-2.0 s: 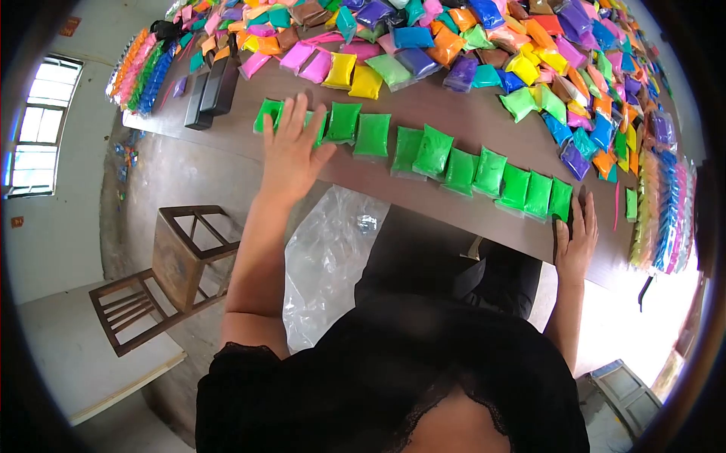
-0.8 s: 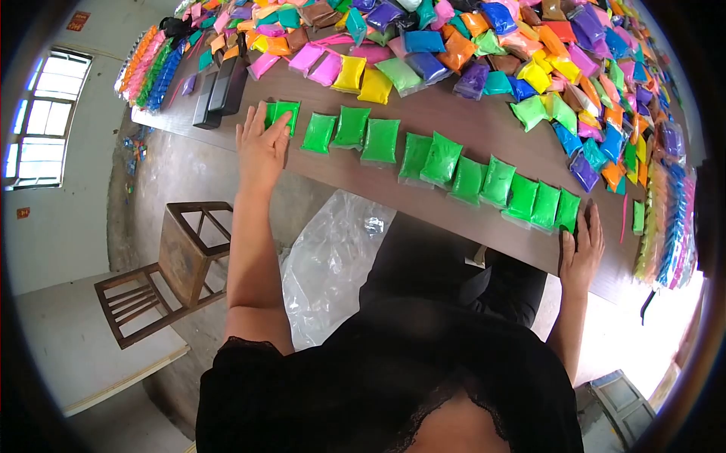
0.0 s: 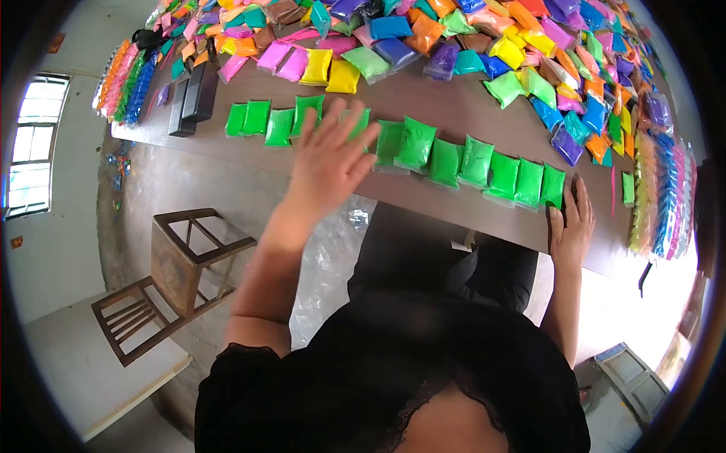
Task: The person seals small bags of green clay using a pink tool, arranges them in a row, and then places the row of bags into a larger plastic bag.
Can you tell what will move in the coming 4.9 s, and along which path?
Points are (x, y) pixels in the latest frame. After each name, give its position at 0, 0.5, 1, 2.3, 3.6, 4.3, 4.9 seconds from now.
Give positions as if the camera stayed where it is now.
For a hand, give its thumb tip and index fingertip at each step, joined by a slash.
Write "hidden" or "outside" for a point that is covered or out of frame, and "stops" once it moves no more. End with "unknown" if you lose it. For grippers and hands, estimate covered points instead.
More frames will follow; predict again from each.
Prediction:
left hand: (370, 159)/(372, 126) (403, 172)/(407, 134) (466, 198)/(481, 166) (478, 196)/(480, 142) (445, 176)/(456, 140) (459, 183)/(460, 132) (432, 165)/(399, 118)
right hand: (554, 207)/(568, 184) (553, 208)/(567, 186) (552, 207)/(568, 188) (508, 215)/(527, 172) (459, 199)/(458, 144) (482, 181)/(488, 137) (478, 181)/(484, 143)

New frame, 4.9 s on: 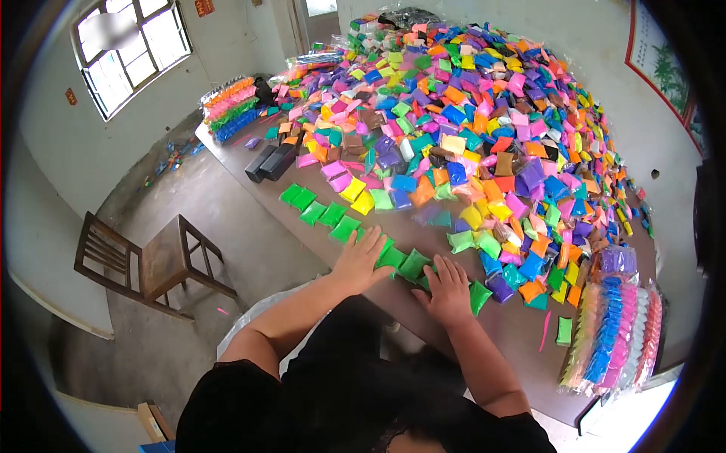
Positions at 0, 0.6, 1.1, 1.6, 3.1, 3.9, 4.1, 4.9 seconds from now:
large translucent plastic sack: (252, 320) (252, 320) (252, 320) (252, 320) (280, 326) (285, 346) (286, 337) (289, 339)
left hand: (391, 273)/(383, 236) (341, 217)/(324, 190) (339, 224)/(332, 202) (321, 230)/(319, 209) (284, 299)/(287, 295) (269, 345)/(266, 323) (288, 319)/(278, 321) (300, 332)/(292, 328)

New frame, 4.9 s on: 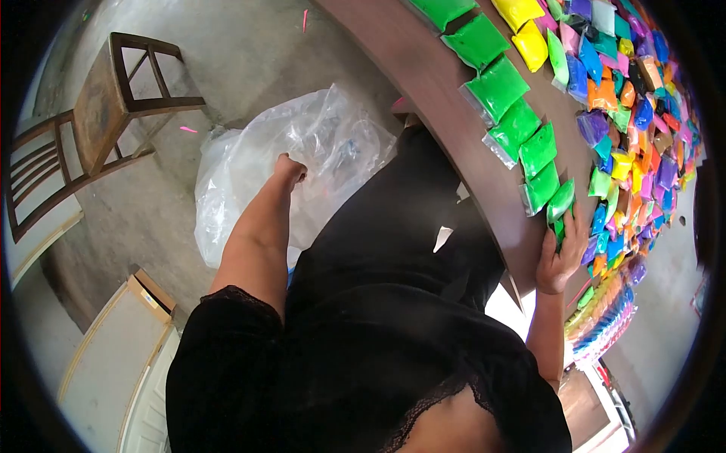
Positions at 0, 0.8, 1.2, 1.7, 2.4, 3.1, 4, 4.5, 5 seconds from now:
clear plastic bag with blue residue: hidden hidden hidden hidden hidden hidden hidden (330, 170) (285, 186)
small clear plastic bag: hidden hidden hidden hidden hidden (235, 130) (238, 163) (194, 170) (199, 171)
large translucent plastic sack: (289, 176) (300, 202) (309, 239) (272, 180) (281, 176) (260, 260) stops
left hand: (305, 165)/(292, 154) (252, 167)/(253, 159) (192, 170)/(175, 153) (283, 205)/(273, 191) (308, 151)/(306, 150) (225, 159)/(223, 147) (240, 190)/(239, 166) (173, 189)/(172, 169) (166, 187)/(176, 182)

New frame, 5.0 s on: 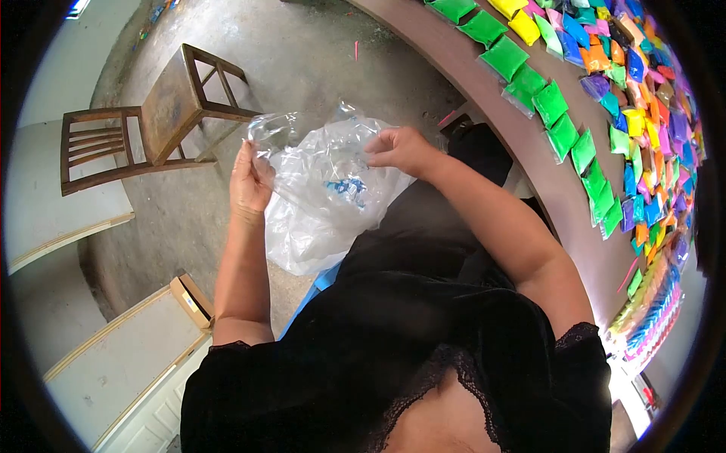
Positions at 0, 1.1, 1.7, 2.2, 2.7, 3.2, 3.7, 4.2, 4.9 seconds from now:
pink plastic tool: (627, 275) (627, 275) (627, 275) (627, 275) (627, 275) (627, 275) (627, 275) (622, 295) (611, 325)
clear plastic bag with blue residue: (346, 159) (363, 150) (417, 107) (437, 157) (639, 216) (622, 243) (619, 260) (612, 258) (610, 257)
small clear plastic bag: (273, 138) (260, 146) (269, 89) hidden hidden hidden hidden hidden hidden
large translucent plastic sack: (320, 206) (320, 206) (320, 206) (324, 185) (349, 162) hidden hidden hidden hidden
left hand: (242, 147)/(251, 144) (223, 137)/(230, 134) (276, 105)/(270, 99) (368, 185)/(375, 174) (373, 194)/(388, 185) (562, 283)/(574, 290) (595, 286)/(605, 281) (589, 285)/(602, 280) (568, 294)/(592, 289)
right hand: (366, 166)/(363, 148) (395, 145)/(400, 142) (434, 158)/(440, 149) (451, 181)/(458, 172) (634, 268)/(644, 270) (606, 295)/(608, 299) (599, 319)/(603, 313) (631, 273)/(629, 273) (607, 332)/(605, 328)

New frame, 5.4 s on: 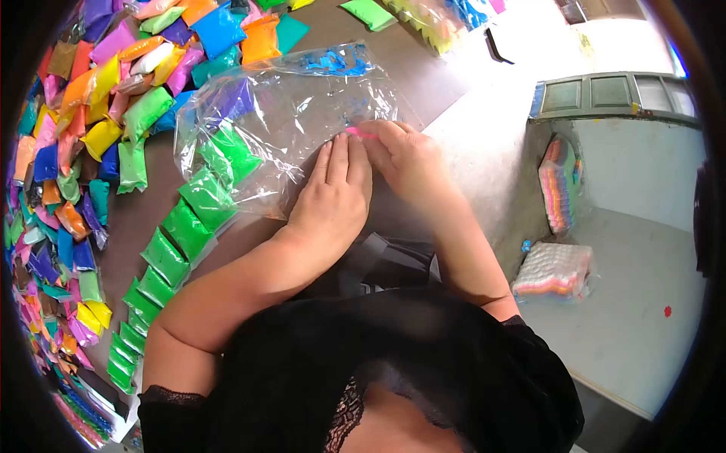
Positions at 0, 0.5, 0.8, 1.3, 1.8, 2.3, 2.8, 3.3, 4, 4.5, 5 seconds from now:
pink plastic tool: (358, 133) (350, 134) (353, 134) (355, 119) (352, 118) (354, 122) (351, 143) (351, 138) (353, 140) (354, 137) (355, 130)
left hand: (351, 187)/(354, 152) (352, 190)/(357, 154) (352, 189)/(358, 153) (353, 190)/(360, 153) (353, 189)/(357, 154) (354, 189)/(357, 154) (358, 202)/(362, 165) stops
right hand: (367, 146)/(367, 131) (363, 142)/(360, 131) (369, 145)/(366, 134) (371, 140)/(369, 130) (370, 139)/(366, 125) (372, 140)/(367, 127) (369, 162)/(364, 143) (369, 155)/(365, 141) (371, 155)/(368, 144) (369, 156)/(369, 145) (372, 151)/(369, 138)

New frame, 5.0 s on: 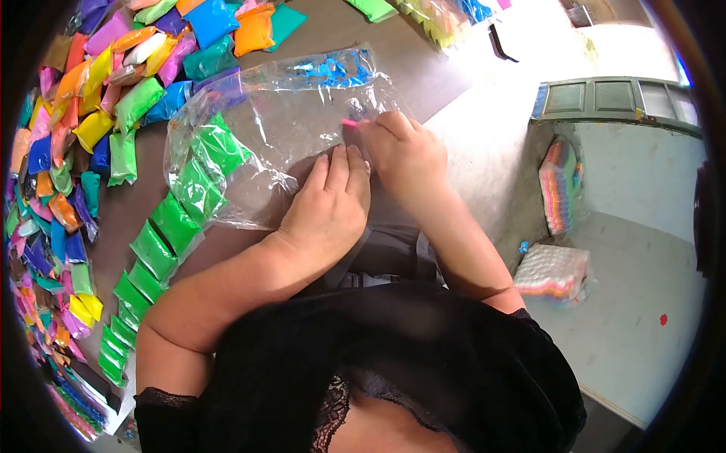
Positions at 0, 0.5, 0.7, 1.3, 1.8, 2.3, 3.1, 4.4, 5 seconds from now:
pink plastic tool: (351, 123) (349, 122) (362, 123) (366, 118) (364, 122) (373, 111) (428, 123) (403, 122) (425, 114)
clear plastic bag with blue residue: (286, 134) (284, 132) (284, 133) (283, 132) (284, 131) (283, 129) (309, 83) (301, 108) (303, 109)
left hand: (353, 199)/(356, 164) (352, 199)/(357, 163) (352, 198)/(357, 162) (352, 195)/(358, 162) (354, 191)/(362, 162) (354, 190)/(357, 165) (364, 183)/(371, 111) (374, 168)/(390, 126) (372, 167)/(400, 122)
right hand: (367, 146)/(364, 132) (366, 149)/(361, 133) (375, 147)/(372, 135) (382, 141)/(381, 131) (380, 144)/(379, 137) (387, 124)/(387, 118) (430, 136)/(430, 129) (416, 136)/(420, 136) (435, 128)/(438, 123)

